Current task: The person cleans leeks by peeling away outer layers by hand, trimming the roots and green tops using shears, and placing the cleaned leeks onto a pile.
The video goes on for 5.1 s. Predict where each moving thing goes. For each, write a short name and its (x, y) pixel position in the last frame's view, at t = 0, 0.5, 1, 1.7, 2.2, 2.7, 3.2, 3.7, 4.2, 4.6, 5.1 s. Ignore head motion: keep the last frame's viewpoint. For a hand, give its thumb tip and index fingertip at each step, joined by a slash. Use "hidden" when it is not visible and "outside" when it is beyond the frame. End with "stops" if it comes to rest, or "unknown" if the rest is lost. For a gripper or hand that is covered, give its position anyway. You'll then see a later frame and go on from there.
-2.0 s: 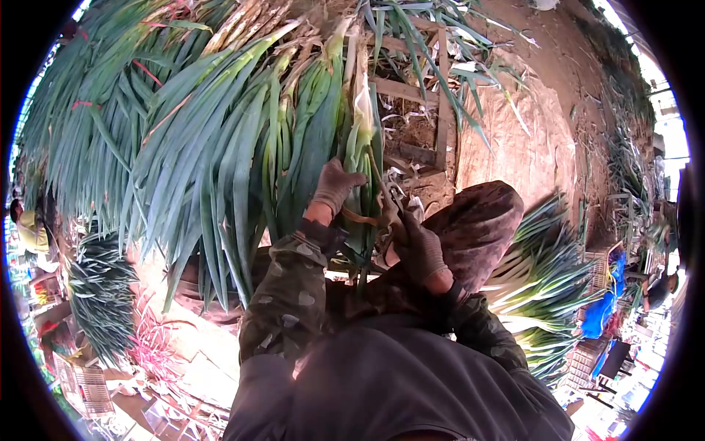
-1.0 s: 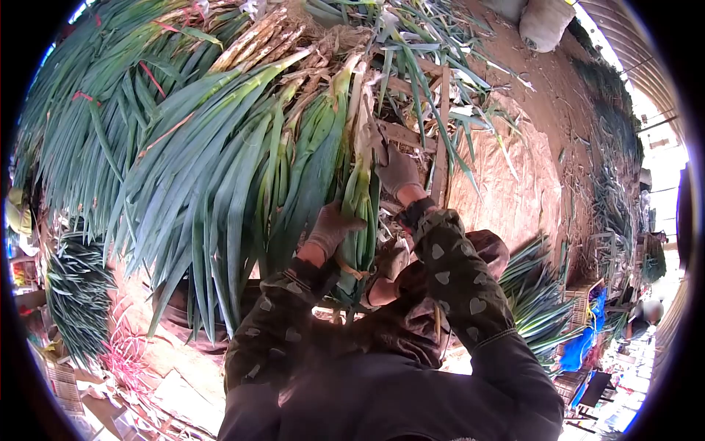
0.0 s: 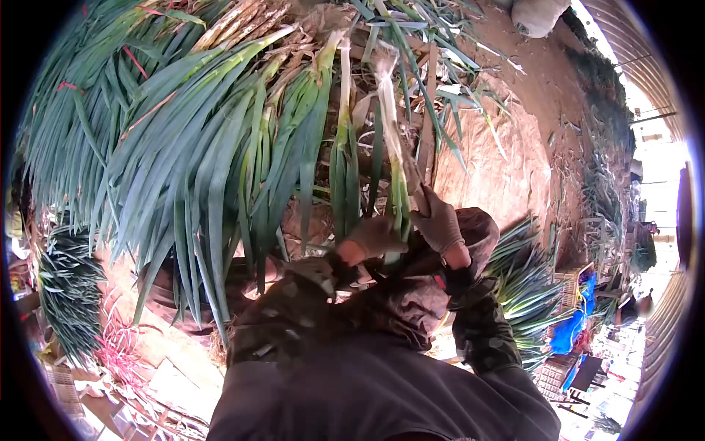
metal hand tool with long tip: (414, 182) (367, 191) (361, 167) (360, 102) (360, 100) (358, 130) (353, 198) (354, 141) (351, 92) (353, 112) (365, 163)
slender leek: (344, 127) (341, 130) (338, 129) (338, 128) (361, 144) (369, 133) stops
leek with loose white skin: (322, 77) (322, 77) (322, 77) (322, 77) (322, 77) (319, 78) (330, 140) (329, 134) (323, 130) (319, 127) (341, 160)
left hand: (407, 249)/(394, 229) (343, 156)/(328, 142) (347, 156)/(332, 147) (341, 170)/(339, 160) (365, 201)/(357, 186) (307, 114)/(297, 100) (312, 189)/(306, 167) (323, 192)/(307, 163) (316, 194)/(317, 169) (321, 195)/(323, 171) (344, 221)/(344, 195)
right hand: (411, 213)/(419, 186) (373, 225)/(381, 208) (371, 197)/(381, 177) (358, 117)/(369, 107) (359, 121)/(367, 108) (357, 172)/(367, 143) (363, 236)/(377, 196) (357, 173)/(373, 143) (353, 114)/(365, 93) (351, 139)/(362, 117) (369, 198)/(381, 163)

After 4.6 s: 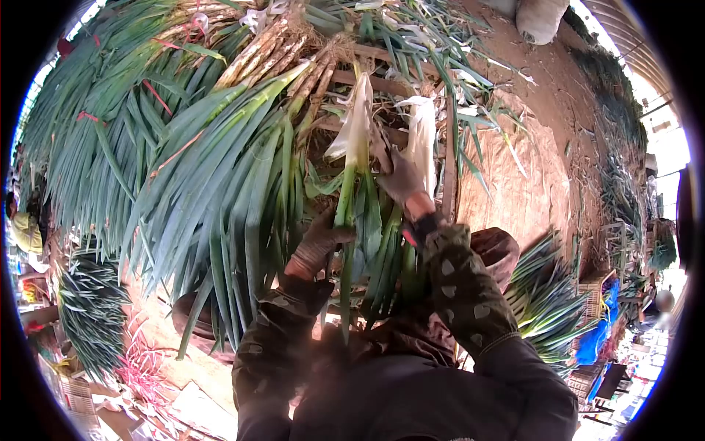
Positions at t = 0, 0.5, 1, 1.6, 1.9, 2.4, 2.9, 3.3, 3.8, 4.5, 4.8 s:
metal hand tool with long tip: (380, 149) (395, 200) (396, 162) (347, 212) (361, 231) (363, 250) (357, 205) (360, 229) (356, 216) (353, 125) (349, 129)
leek with loose white skin: (351, 171) (373, 201) (403, 229) (388, 221) stops
thin brown-skinned leek: hidden hidden (299, 143) (291, 154) (330, 173) (338, 186) (338, 176) (338, 175) (339, 179) stops
left hand: (355, 234)/(355, 210) (376, 256)/(375, 231) (401, 290)/(400, 279) (298, 200)/(279, 183) (339, 215)/(321, 195) (343, 228)/(324, 207) (345, 222)/(322, 205) (343, 226)/(320, 205) (347, 221)/(322, 204) (343, 230)/(324, 204) (340, 226)/(327, 206)
right hand: (379, 176)/(389, 153) (399, 234)/(410, 199) (395, 197)/(404, 173) (354, 252)/(362, 213) (367, 264)/(377, 224) (377, 281)/(385, 246) (365, 231)/(377, 199) (369, 260)/(382, 222) (363, 245)/(376, 208) (355, 148)/(363, 127) (352, 153)/(362, 135)

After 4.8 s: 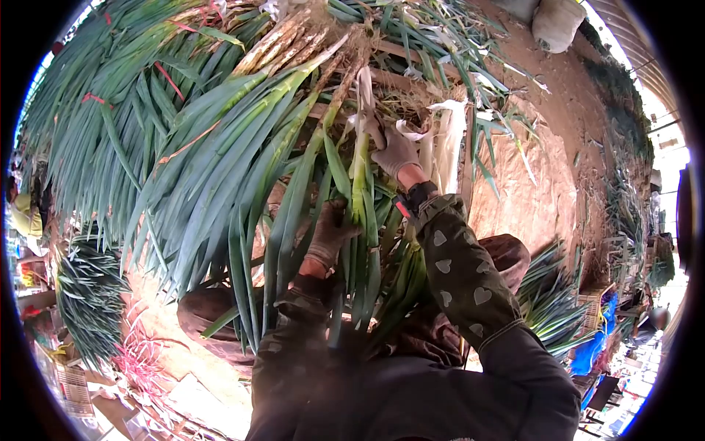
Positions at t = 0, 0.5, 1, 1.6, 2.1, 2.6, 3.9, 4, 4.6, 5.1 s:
metal hand tool with long tip: (372, 127) (396, 172) (385, 213) (351, 250) (346, 237) (348, 230) (351, 139) (352, 131) (350, 137) (355, 149)
long broad-leaved leek: (317, 138) (317, 138) (317, 138) (321, 173) (312, 178) (311, 182) (324, 183) (325, 179) (312, 166) (317, 183)
left hand: (360, 227)/(347, 204) (364, 232)/(350, 207) (321, 185)/(302, 169) (315, 191)/(301, 187) (310, 190)/(302, 194) (311, 189)/(308, 193) (307, 194)/(309, 193) (308, 196)/(309, 195) (327, 203)/(318, 157) (322, 207)/(321, 190)
right hand: (375, 152)/(384, 134) (399, 205)/(408, 177) (390, 250)/(396, 212) (366, 286)/(373, 247) (358, 263)/(365, 238) (357, 266)/(367, 231) (354, 163)/(366, 143) (356, 154)/(366, 136) (353, 157)/(366, 142) (357, 173)/(368, 149)

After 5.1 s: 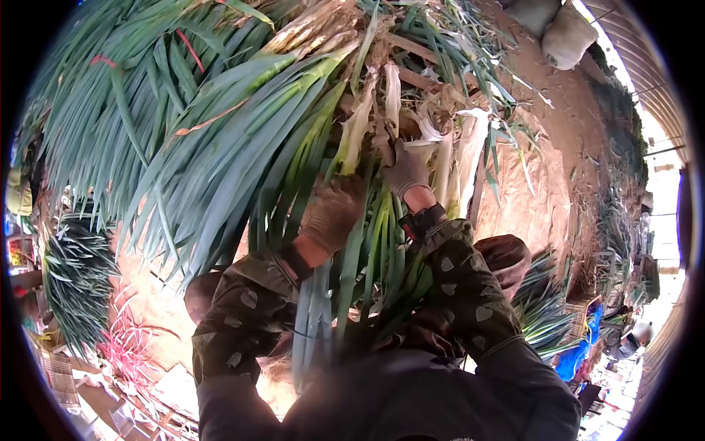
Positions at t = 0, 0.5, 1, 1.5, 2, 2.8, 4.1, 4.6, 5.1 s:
metal hand tool with long tip: (383, 143) (380, 118) (400, 188) (402, 219) (416, 300) hidden hidden hidden hidden
thin brown-skinned leek: (387, 196) (387, 196) (387, 196) (387, 196) (387, 196) (387, 196) (387, 196) (387, 196) (414, 197)
long broad-leaved leek: (346, 174) (347, 169) (347, 174) (359, 186) (364, 196) (405, 193) (424, 220) (424, 225) (399, 229)
white leek peel with green leaf: hidden hidden hidden hidden hidden hidden (391, 112) (405, 135) (408, 149)
left hand: (348, 199)/(349, 181) (342, 192)/(335, 172) (348, 192)/(346, 175) (362, 204)/(357, 181) (363, 212)/(358, 189) (466, 111)/(440, 62) (420, 112)/(421, 94) (429, 133)/(430, 117) (434, 137)/(441, 125)
right hand: (384, 167)/(396, 145) (383, 137)/(395, 123) (401, 223)/(411, 186) (406, 248)/(416, 216) (428, 326)/(427, 294) (399, 166)/(393, 174) (430, 214)/(425, 222) (427, 209)/(421, 206) (402, 195)/(401, 188)

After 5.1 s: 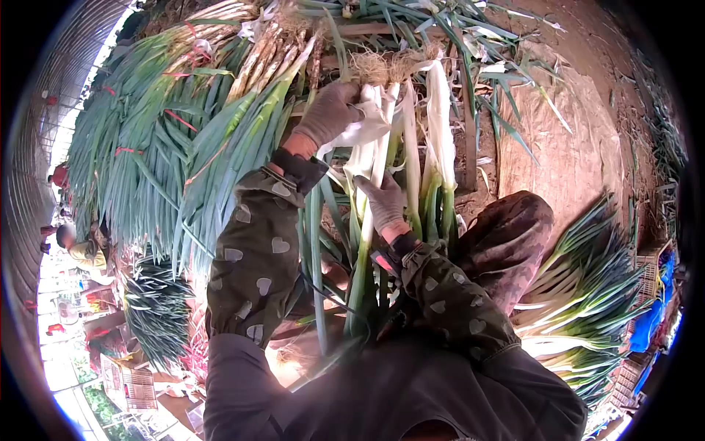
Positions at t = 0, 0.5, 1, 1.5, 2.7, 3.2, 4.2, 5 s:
thin brown-skinned leek: (361, 176) (364, 169) (365, 183) (371, 192) (440, 175) (430, 174) (440, 156) (397, 155)
long broad-leaved leek: (370, 209) (375, 199) (376, 200) (380, 198) (464, 167) (453, 169) (464, 159) (419, 169)
white leek peel with green leaf: (355, 132) (369, 126) (361, 138) (363, 144) (278, 167) (328, 65) stops
left hand: (358, 115)/(365, 99) (370, 105)/(369, 86) (357, 131)/(359, 118) (360, 117)/(368, 104) (280, 142)/(311, 118) (425, 151)/(436, 117) (444, 181)/(438, 179) (413, 199)/(417, 176)
right hand: (359, 178)/(363, 170) (364, 171)/(366, 163) (362, 172)/(377, 159) (367, 164)/(386, 151) (465, 137)/(464, 127) (458, 135)/(454, 128) (480, 132)/(469, 121) (520, 27)/(503, 36)

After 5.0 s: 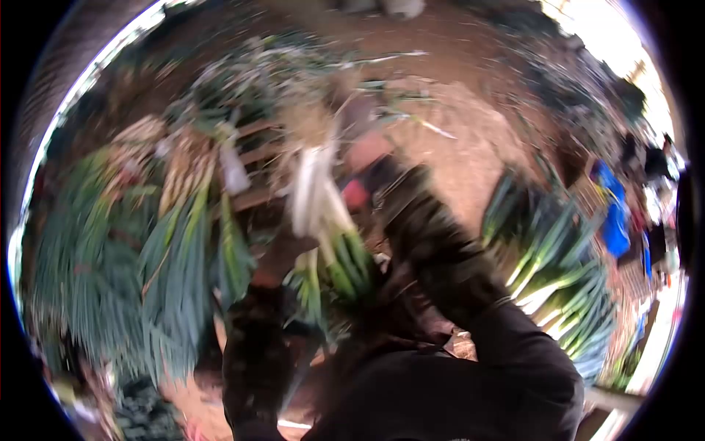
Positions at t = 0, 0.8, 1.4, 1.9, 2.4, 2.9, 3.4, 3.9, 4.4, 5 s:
leek with loose white skin: (309, 208) (309, 208) (309, 208) (327, 262) (319, 260) (293, 259) (290, 258) (288, 254) (288, 249) (336, 202)
thin brown-skinned leek: (301, 220) (260, 248) (300, 184) (562, 231) hidden hidden hidden hidden hidden hidden
long broad-leaved leek: (313, 220) (270, 246) (306, 183) (570, 231) hidden hidden hidden hidden hidden hidden
white leek peel strips: hidden hidden hidden hidden hidden hidden (235, 216) (237, 217) (237, 229) (271, 313)
left hand: (316, 243)/(314, 226) (274, 236)/(278, 235) (283, 246)/(286, 198) (322, 256)/(317, 256) (323, 261)/(321, 251) (320, 278)/(303, 260) (237, 193)/(233, 195) (233, 193)/(232, 190) (217, 181)/(216, 179) (249, 267)/(248, 266)
right hand: (342, 86)/(338, 97) (382, 123)/(347, 65) (392, 57)/(366, 47) (547, 252)/(546, 257) (523, 268)/(521, 267) (282, 259)/(293, 240) (297, 264)/(297, 248) (287, 261)/(292, 255) (280, 254)/(288, 262) (325, 201)/(325, 204)

